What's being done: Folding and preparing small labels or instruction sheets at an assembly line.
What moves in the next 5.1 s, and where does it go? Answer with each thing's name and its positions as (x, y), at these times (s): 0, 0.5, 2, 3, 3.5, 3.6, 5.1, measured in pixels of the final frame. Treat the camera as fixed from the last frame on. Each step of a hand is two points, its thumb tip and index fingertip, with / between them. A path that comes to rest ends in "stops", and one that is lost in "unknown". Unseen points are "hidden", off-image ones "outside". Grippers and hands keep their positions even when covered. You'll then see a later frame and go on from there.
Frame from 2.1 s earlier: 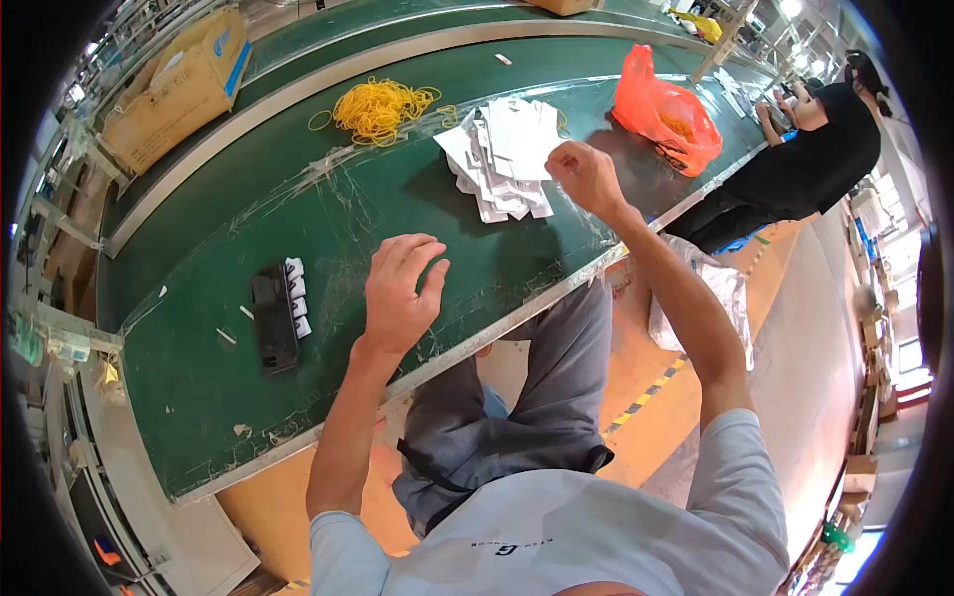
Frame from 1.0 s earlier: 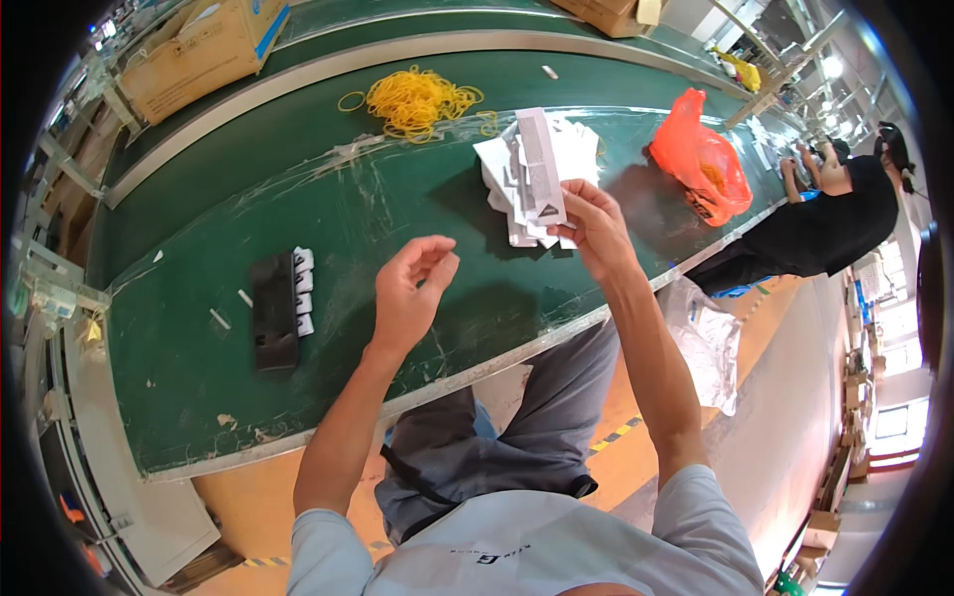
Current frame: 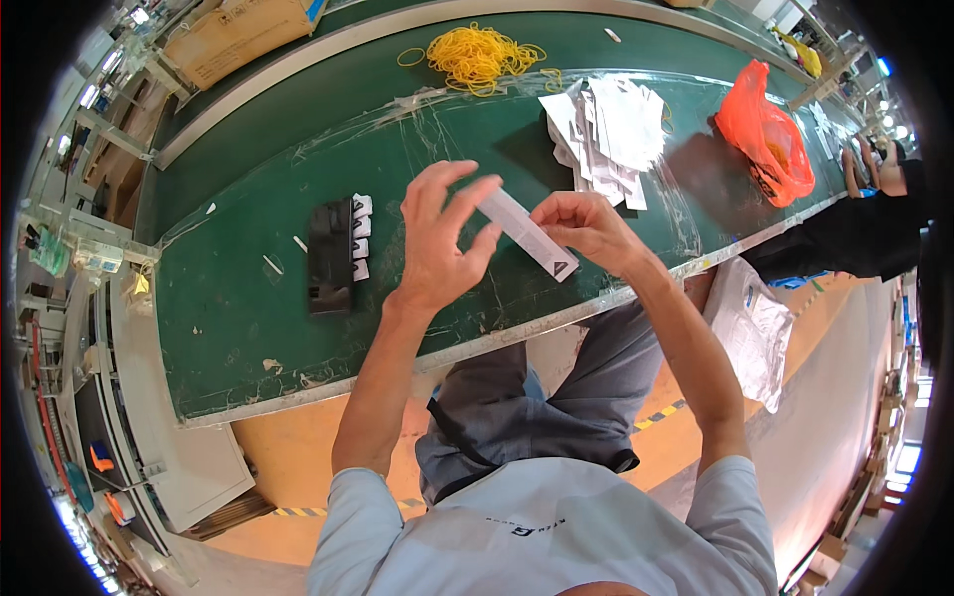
white printed instruction sheet: (526, 232) (520, 274) (512, 275) (524, 266) (528, 265) (527, 265) (512, 269)
left hand: (485, 222)/(483, 175) (492, 301)/(491, 291) (470, 282)/(461, 285) (492, 291)/(525, 271) (490, 292)/(527, 278) (490, 293)/(527, 278) (478, 308)/(478, 283)
right hand: (545, 229)/(535, 219) (530, 261)/(524, 249) (550, 254)/(570, 259) (546, 247)/(567, 249) (553, 258)/(561, 237) (556, 266)/(561, 241) (559, 279)/(555, 254)

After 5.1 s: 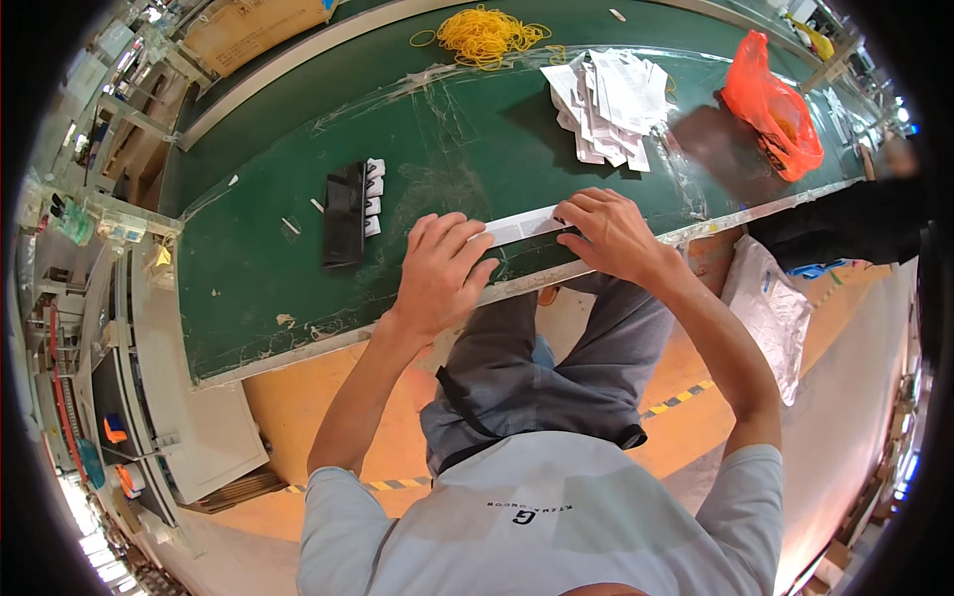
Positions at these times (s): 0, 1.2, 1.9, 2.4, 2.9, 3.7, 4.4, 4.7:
white printed instruction sheet: (519, 226) (512, 205) (547, 267) (548, 252) stops
left hand: (485, 264)/(485, 238) (490, 241)/(495, 262) (529, 313)/(545, 274) (528, 308)/(543, 275) (523, 302)/(542, 278) (518, 305)/(548, 282) (528, 308)/(547, 268) (528, 309)/(549, 265)
right hand: (566, 239)/(561, 214) (533, 248)/(515, 218) (578, 299)/(556, 281) (561, 261)/(572, 258) (557, 252)/(571, 251) (563, 257)/(576, 259) (559, 251)/(578, 257) (559, 250)/(577, 256)

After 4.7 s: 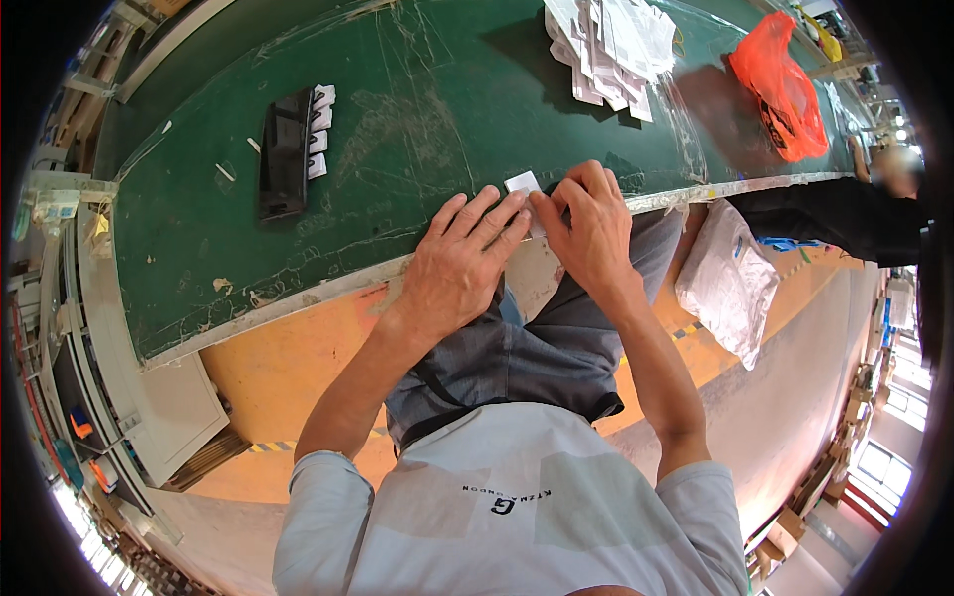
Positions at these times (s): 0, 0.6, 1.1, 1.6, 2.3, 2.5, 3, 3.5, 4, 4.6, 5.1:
white printed instruction sheet: (526, 198) (533, 196) (541, 199) (546, 190) (528, 201) stops
left hand: (499, 263)/(526, 216) (496, 246)/(525, 213) (522, 244)/(538, 212) (544, 233)/(538, 203) (530, 237)/(525, 219) (527, 253)/(527, 222) (500, 255)/(517, 217) (499, 252)/(522, 208) (499, 252)/(522, 210) (506, 249)/(523, 206) (525, 224)/(523, 203)
right hand: (539, 198)/(559, 206) (548, 258)/(537, 228) (578, 243)/(567, 221) (574, 235)/(568, 212) (555, 234)/(548, 216) (556, 238)/(550, 222) (546, 219)/(555, 212) (541, 210)/(561, 212) (547, 241)/(551, 212) (548, 254)/(545, 214) (557, 216)/(549, 198)

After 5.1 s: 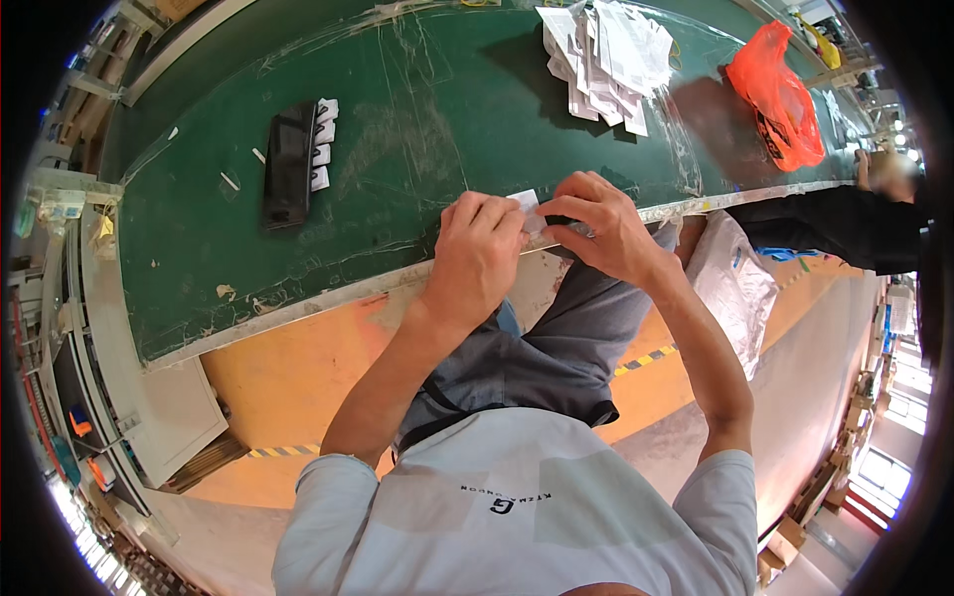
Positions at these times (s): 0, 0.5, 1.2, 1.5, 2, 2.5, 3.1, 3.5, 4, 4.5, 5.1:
white printed instruction sheet: (528, 212) (526, 204) (520, 196) (514, 172) (499, 151) (482, 158) (478, 150) (471, 144) (472, 153) (481, 137) (520, 153)
left hand: (523, 237)/(521, 217) (513, 199)/(516, 186) (514, 203)/(513, 192) (503, 160)/(500, 164) (489, 147)/(493, 146) (475, 148)/(476, 149) (471, 139)/(469, 145) (454, 136)/(449, 146) (462, 136)/(460, 155) (464, 123)/(450, 145) (506, 145)/(501, 161)
right hand: (555, 229)/(546, 212) (540, 199)/(542, 194) (535, 196)/(534, 187) (528, 172)/(523, 166) (508, 165)/(508, 145) (492, 158)/(492, 156) (491, 157)/(493, 156) (480, 156)/(488, 159) (487, 147)/(480, 162) (492, 132)/(484, 144) (528, 148)/(521, 161)

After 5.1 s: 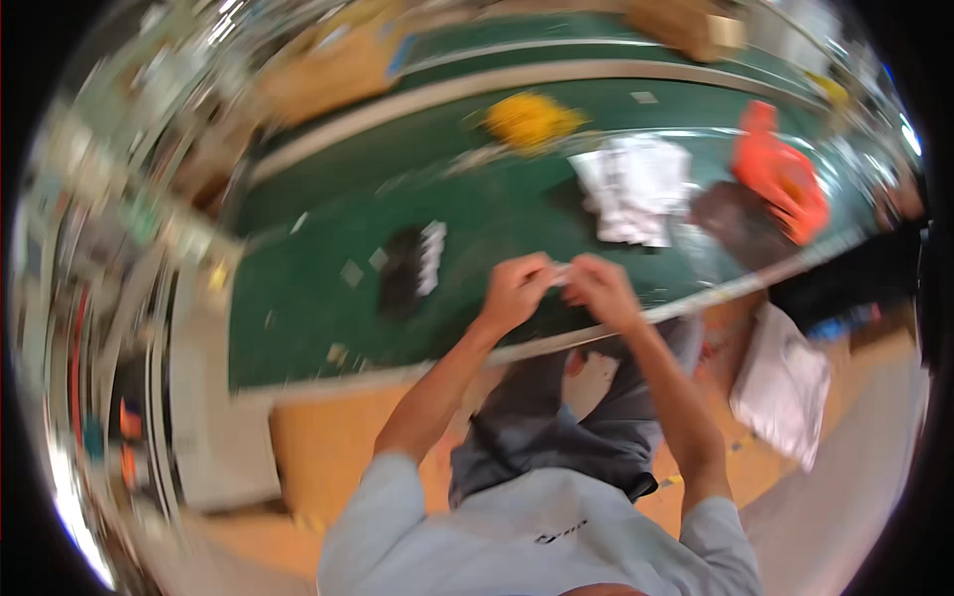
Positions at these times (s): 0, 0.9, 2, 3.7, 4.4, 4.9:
white printed instruction sheet: (559, 274) (433, 283) (410, 311) (442, 300) (448, 308) (454, 310)
small folded white label: (426, 283) (426, 283) (417, 291) (444, 294) (445, 303) (451, 307)
left hand: (548, 269)/(545, 282) (418, 321)/(392, 300) (403, 315)/(398, 310) (437, 307)/(437, 303) (446, 311)/(443, 300) (450, 313)/(449, 301)
right hand: (564, 270)/(561, 281) (439, 280)/(448, 292) (436, 299)/(426, 282) (452, 300)/(451, 284) (457, 306)/(460, 299) (467, 307)/(469, 300)

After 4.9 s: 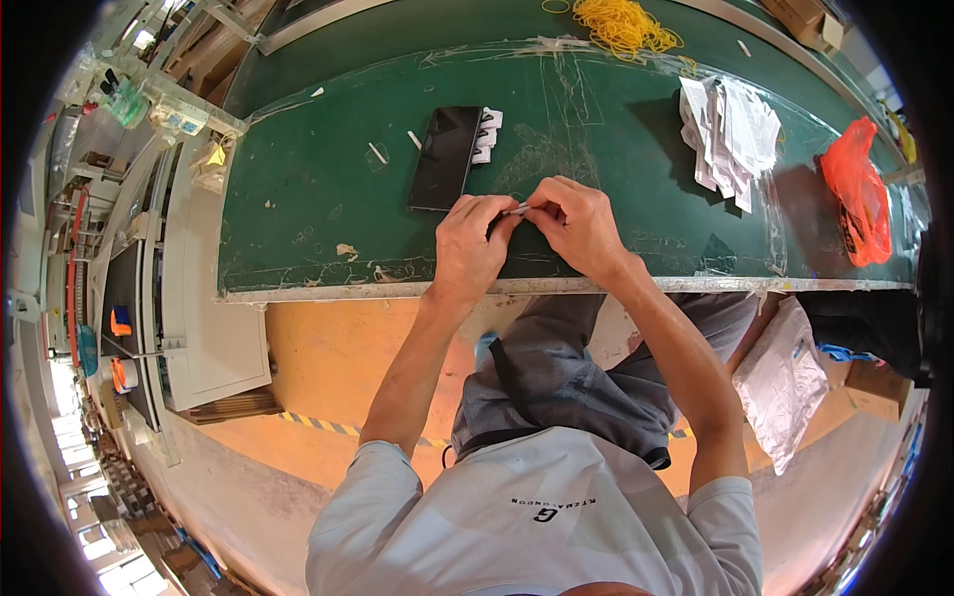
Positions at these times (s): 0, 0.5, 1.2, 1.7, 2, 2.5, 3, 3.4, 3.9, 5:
white printed instruction sheet: (516, 212) (521, 213) (489, 211) (490, 212) (490, 212) (496, 215) (495, 216) (494, 210) (498, 215) (463, 200)
small folded white label: (517, 209) (521, 211) (491, 210) (492, 211) (492, 211) (497, 214) (497, 215) (496, 209) (500, 214) (464, 199)
small folded white label: (481, 155) (481, 155) (483, 156) (488, 160) (488, 154) (495, 199) (496, 210) (495, 205) (499, 210) (463, 195)
left hand: (510, 214)/(512, 199) (513, 217)/(515, 206) (484, 217)/(480, 210) (484, 217)/(481, 209) (486, 219)/(482, 209) (491, 223)/(490, 213) (489, 222)/(484, 207) (488, 218)/(484, 194) (491, 222)/(489, 208) (459, 207)/(454, 196)
right hand: (533, 212)/(538, 205) (533, 215)/(530, 205) (501, 171)/(492, 162) (498, 170)/(497, 155) (501, 166)/(504, 160) (505, 193)/(504, 189) (505, 203)/(498, 203) (509, 212)/(501, 198) (515, 201)/(508, 184) (497, 155)/(496, 135)

